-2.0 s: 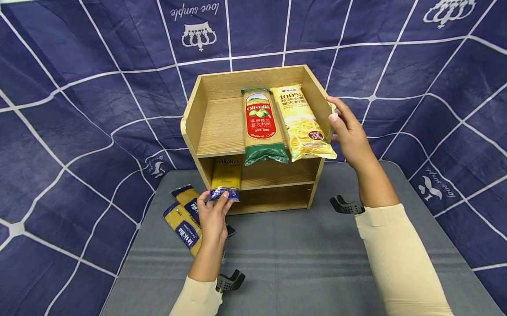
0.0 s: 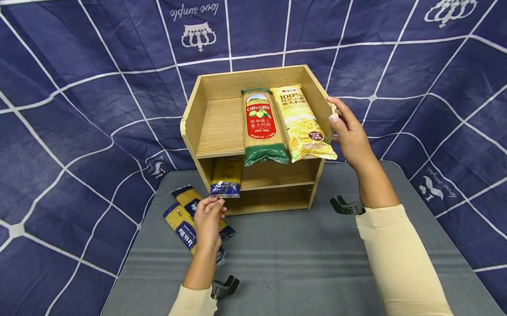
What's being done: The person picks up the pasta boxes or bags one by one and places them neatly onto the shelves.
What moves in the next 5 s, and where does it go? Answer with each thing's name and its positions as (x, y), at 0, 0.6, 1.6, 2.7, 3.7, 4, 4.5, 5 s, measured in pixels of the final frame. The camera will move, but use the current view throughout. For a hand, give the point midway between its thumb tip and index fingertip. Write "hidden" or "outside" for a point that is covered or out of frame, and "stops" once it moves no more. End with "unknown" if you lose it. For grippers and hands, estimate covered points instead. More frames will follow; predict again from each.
left hand: (214, 201) (203, 215) (181, 238) (181, 245) (184, 237) (191, 241) (190, 241) (188, 243)

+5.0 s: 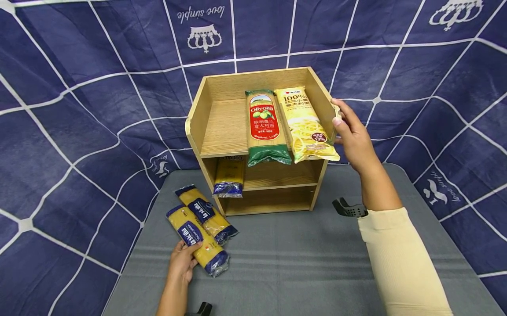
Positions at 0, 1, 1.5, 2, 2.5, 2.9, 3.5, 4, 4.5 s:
blue and yellow spaghetti bag: (197, 240) (190, 233) (189, 230) (189, 227) (192, 227) (196, 227) (202, 228) (216, 228) (231, 225)
left hand: (190, 242) (183, 237) (184, 235) (184, 234) (188, 234) (194, 236) (201, 237) (213, 235) (225, 231)

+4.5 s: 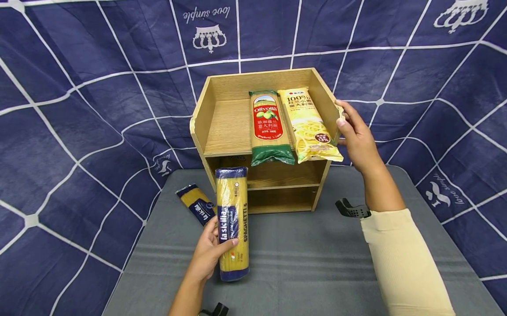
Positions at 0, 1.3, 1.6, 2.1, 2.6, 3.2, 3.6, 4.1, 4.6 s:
blue and yellow spaghetti bag: (233, 225) (256, 218) (257, 215) (259, 206) (260, 201) (260, 198) (260, 195) (260, 189) (259, 184)
left hand: (228, 230) (251, 218) (253, 217) (253, 212) (253, 208) (247, 210) (248, 211) (249, 204) (247, 205)

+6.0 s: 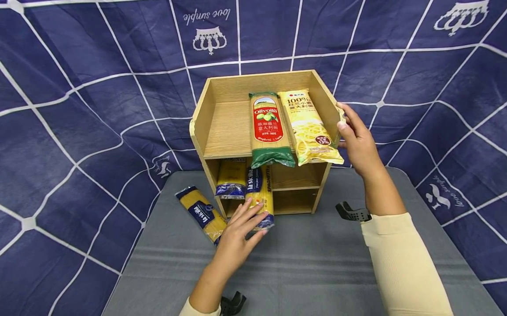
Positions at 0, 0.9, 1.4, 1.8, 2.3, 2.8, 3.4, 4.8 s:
blue and yellow spaghetti bag: (259, 185) (258, 177) stops
left hand: (265, 226) (263, 205) (262, 193) (261, 187) (261, 185) (251, 196) (215, 212) (197, 224)

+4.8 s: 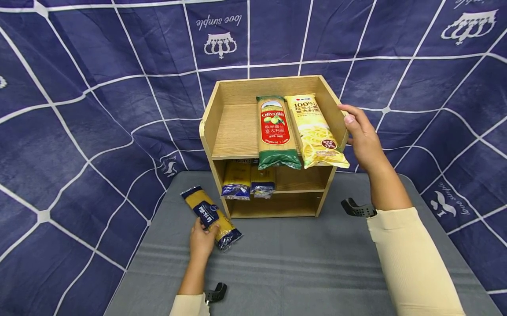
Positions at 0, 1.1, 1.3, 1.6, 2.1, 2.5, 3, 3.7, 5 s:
dark blue and yellow spaghetti bag: (211, 217) (212, 218) (212, 219) (211, 218) (209, 219) (208, 220) (206, 221) (205, 220) (233, 223)
left hand: (202, 224) (210, 229) (211, 228) (209, 227) (211, 225) (212, 226) (212, 231) (211, 234) (234, 246)

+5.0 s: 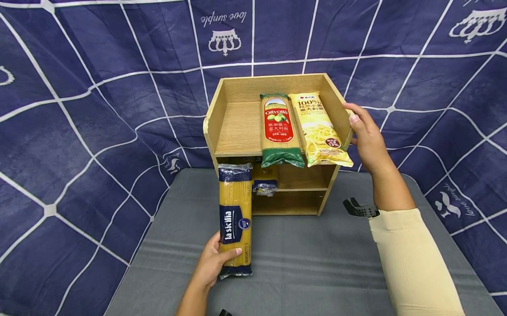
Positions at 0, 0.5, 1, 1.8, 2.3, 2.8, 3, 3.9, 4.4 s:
dark blue and yellow spaghetti bag: (235, 220) (252, 220) (268, 219) (281, 211) (290, 204) (291, 194) (292, 190) stops
left hand: (236, 243) (251, 242) (268, 239) (283, 226) (293, 220) (292, 209) (292, 204) (291, 217) (290, 224)

